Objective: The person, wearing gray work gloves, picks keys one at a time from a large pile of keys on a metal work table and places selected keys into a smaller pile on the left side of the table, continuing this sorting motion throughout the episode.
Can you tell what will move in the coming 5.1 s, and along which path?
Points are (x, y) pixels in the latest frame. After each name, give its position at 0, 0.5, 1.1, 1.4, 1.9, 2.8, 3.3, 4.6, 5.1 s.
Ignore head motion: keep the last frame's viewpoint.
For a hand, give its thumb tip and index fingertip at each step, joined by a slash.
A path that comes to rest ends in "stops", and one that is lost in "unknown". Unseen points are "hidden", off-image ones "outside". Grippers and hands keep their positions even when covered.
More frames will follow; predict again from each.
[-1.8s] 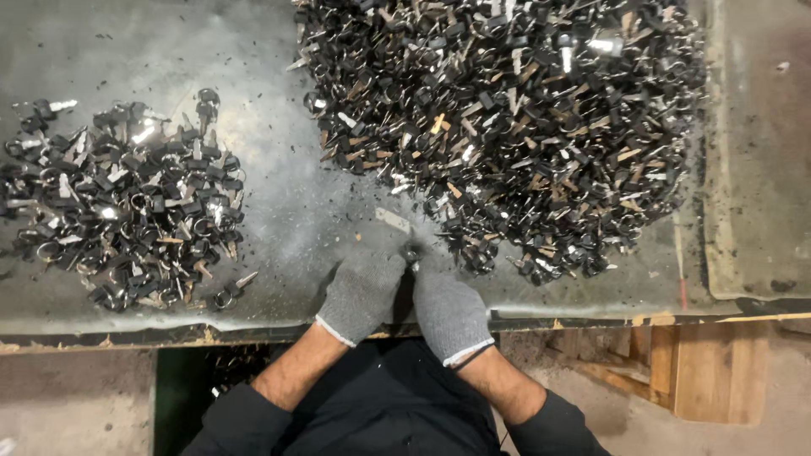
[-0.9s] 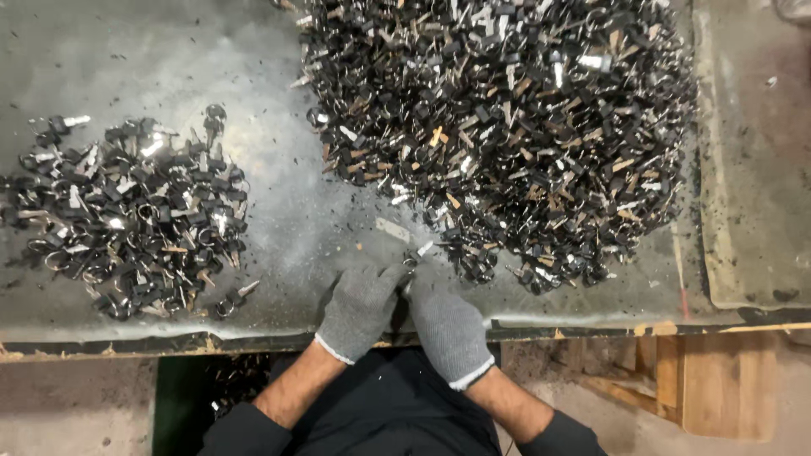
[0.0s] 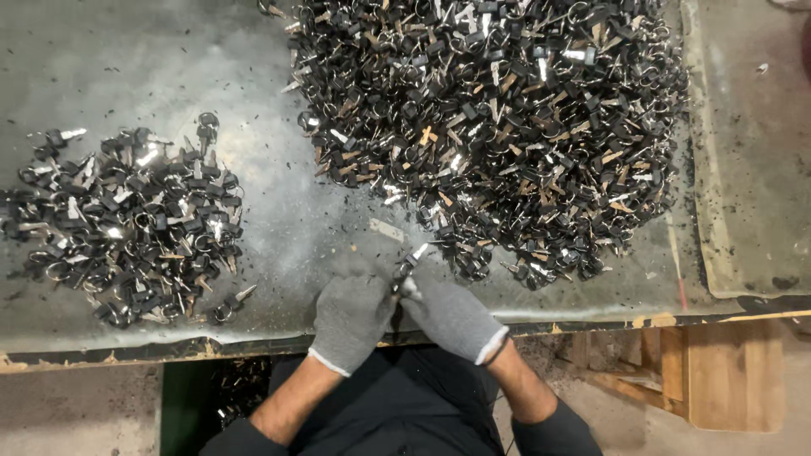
black-headed keys on ring: (407, 266) (409, 266) (408, 268) (407, 267) (400, 262) (403, 279) (403, 271) (242, 223) (242, 223)
left hand: (393, 298)/(384, 295) (401, 268)/(401, 264) (390, 286)/(395, 254) (392, 288)/(395, 261) (394, 280)/(397, 265) (392, 289)/(384, 282) (390, 292)/(386, 292) (412, 293)/(431, 268) (393, 279)/(397, 256)
right hand: (406, 299)/(419, 288) (420, 300)/(431, 285) (408, 295)/(422, 289) (418, 295)/(426, 289) (414, 290)/(421, 267) (421, 307)/(429, 286) (413, 298)/(420, 286) (420, 326)/(423, 313) (407, 293)/(421, 282)

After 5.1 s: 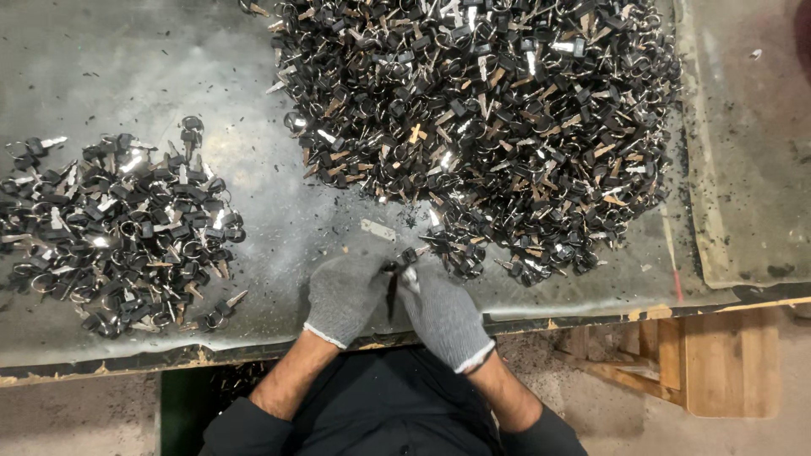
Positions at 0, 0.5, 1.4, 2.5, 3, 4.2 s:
black-headed keys on ring: (405, 258) (406, 259) (407, 256) (397, 268) (386, 264) (402, 252)
small trimming knife: (409, 275) (404, 277) (403, 269) hidden (397, 299) hidden
left hand: (387, 277)/(390, 254) (384, 282)/(390, 258) (384, 275)/(394, 250) (384, 284)/(382, 280) (370, 265)/(387, 245) (387, 274)/(391, 250)
right hand: (401, 291)/(416, 280) (403, 294)/(418, 285) (411, 283)/(422, 276) (407, 290)/(419, 278) (403, 320)/(407, 313) (416, 283)/(420, 273)

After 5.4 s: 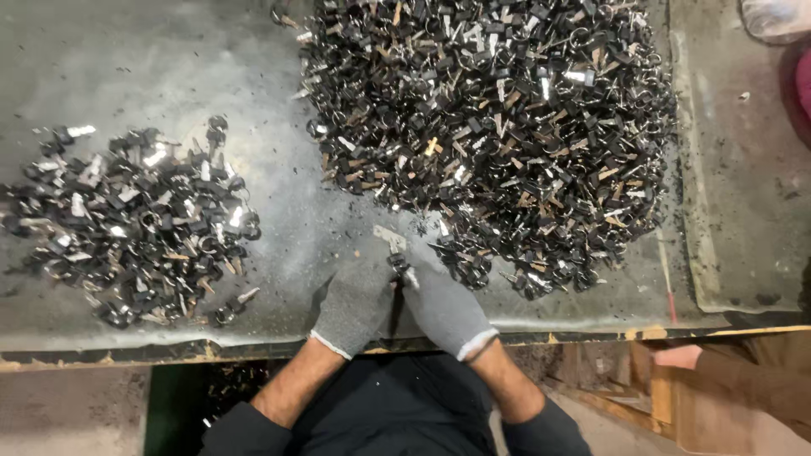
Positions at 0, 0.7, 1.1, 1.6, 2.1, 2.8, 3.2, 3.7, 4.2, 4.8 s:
black-headed keys on ring: (398, 261) (401, 262) (399, 258) (396, 274) (407, 277) hidden hidden hidden hidden hidden
small trimming knife: (411, 277) (413, 280) (403, 287) (405, 288) (408, 290) (414, 303) (419, 292) hidden hidden hidden
left hand: (393, 280)/(400, 261) (393, 286)/(398, 254) (386, 287)/(399, 261) (391, 298)/(387, 296) (388, 300)/(385, 298) (443, 256)/(450, 233) (389, 287)/(395, 269) (397, 289)/(394, 275) (402, 283)/(404, 265) (399, 285)/(402, 273)
right hand: (410, 288)/(416, 272) (413, 296)/(409, 271) (401, 297)/(407, 267) (425, 314)/(428, 298) (411, 303)/(421, 290) (416, 318)/(426, 305) (414, 302)/(422, 275) (422, 296)/(424, 281) (424, 299)/(432, 278) (435, 296)/(438, 286)

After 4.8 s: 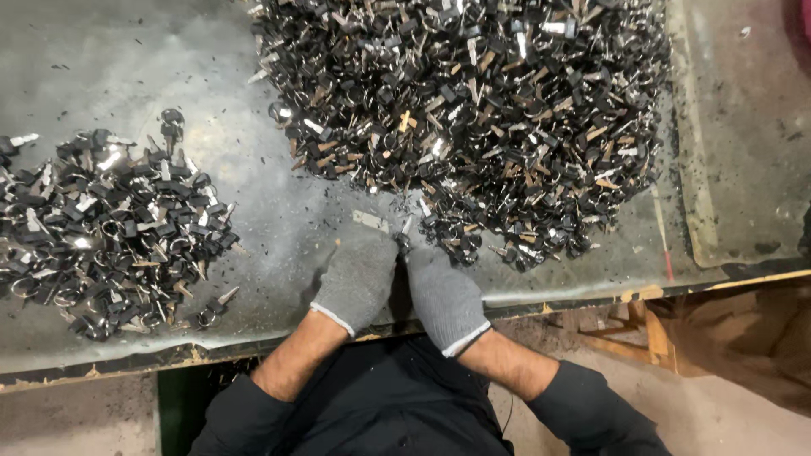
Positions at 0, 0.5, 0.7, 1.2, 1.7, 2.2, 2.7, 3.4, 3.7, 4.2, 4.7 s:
black-headed keys on ring: (403, 238) (399, 240) (400, 245) (406, 243) (397, 236) (401, 265) (400, 261) (394, 240) (392, 244) (393, 245) (402, 243)
small trimming knife: hidden (421, 254) (406, 257) (413, 258) (412, 268) (411, 278) (408, 268) (417, 270) (402, 268) (408, 264) (407, 261)
left hand: (388, 265)/(390, 252) (388, 265)/(390, 240) (389, 270)/(391, 244) (390, 266)/(394, 236) (383, 270)/(397, 249) (389, 273)/(386, 258) (391, 279)/(392, 258) (385, 264)/(385, 248) (385, 267)/(383, 250) (383, 272)/(387, 253) (383, 271)/(390, 239)
right hand: (426, 274)/(428, 263) (414, 270)/(431, 264) (411, 269)/(421, 261) (408, 275)/(422, 267) (415, 278)/(421, 259) (420, 290)/(428, 285) (410, 278)/(422, 271) (421, 288)/(432, 272) (406, 280)/(417, 250) (409, 280)/(413, 240) (411, 278)/(420, 262)

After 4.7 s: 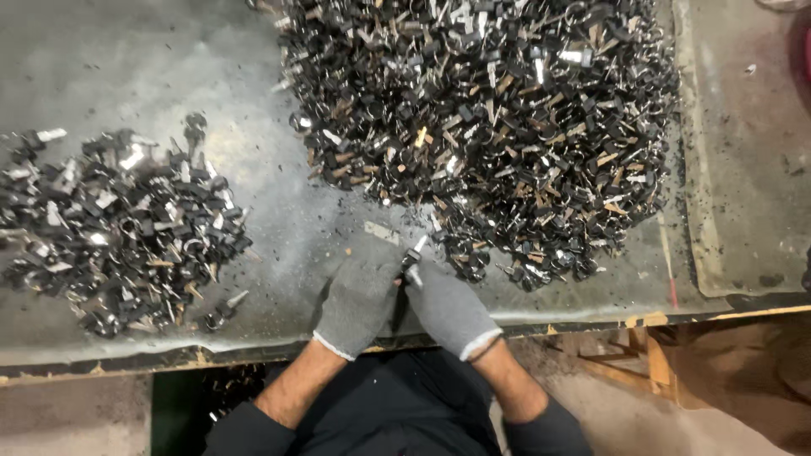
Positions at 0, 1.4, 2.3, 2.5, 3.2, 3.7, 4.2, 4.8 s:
black-headed keys on ring: (412, 256) (408, 273) (254, 240) stops
left hand: (390, 283)/(400, 251) (388, 288)/(388, 277) (397, 272)/(395, 259) (395, 277)/(392, 253) (394, 273)/(398, 252) (391, 281)/(398, 261) (389, 285)/(395, 259) (388, 290)/(388, 277)

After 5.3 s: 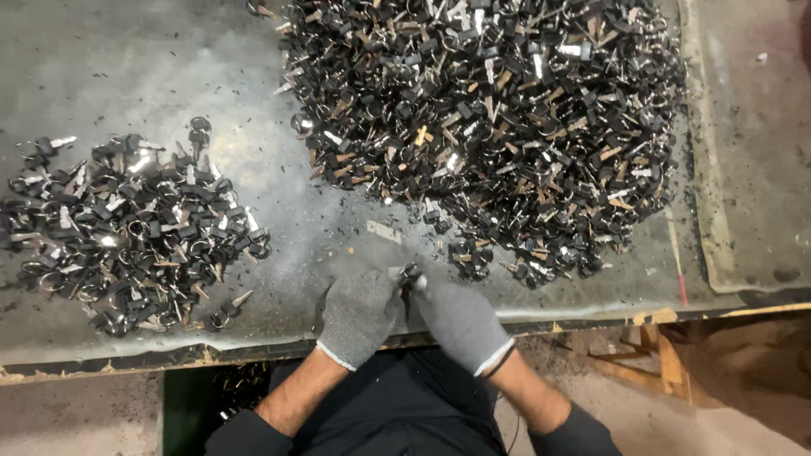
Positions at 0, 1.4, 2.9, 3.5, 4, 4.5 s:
black-headed keys on ring: (408, 274) (409, 269) (412, 259) (409, 258) (271, 249) (250, 252)
black-headed keys on ring: (437, 219) (437, 219) (437, 219) (437, 219) (437, 219) (431, 262)
small trimming knife: (419, 282) (418, 281) (423, 267) (416, 278) (420, 286) (434, 273)
left hand: (393, 291)/(392, 283) (391, 286)/(403, 255) (397, 280)/(399, 271) (393, 279)/(397, 247) (387, 256)/(381, 243) (424, 268)/(417, 255)
right hand: (419, 297)/(433, 279) (420, 294)/(429, 277) (428, 286)/(434, 276) (424, 293)/(433, 281) (418, 298)/(435, 278) (434, 301)/(447, 293)

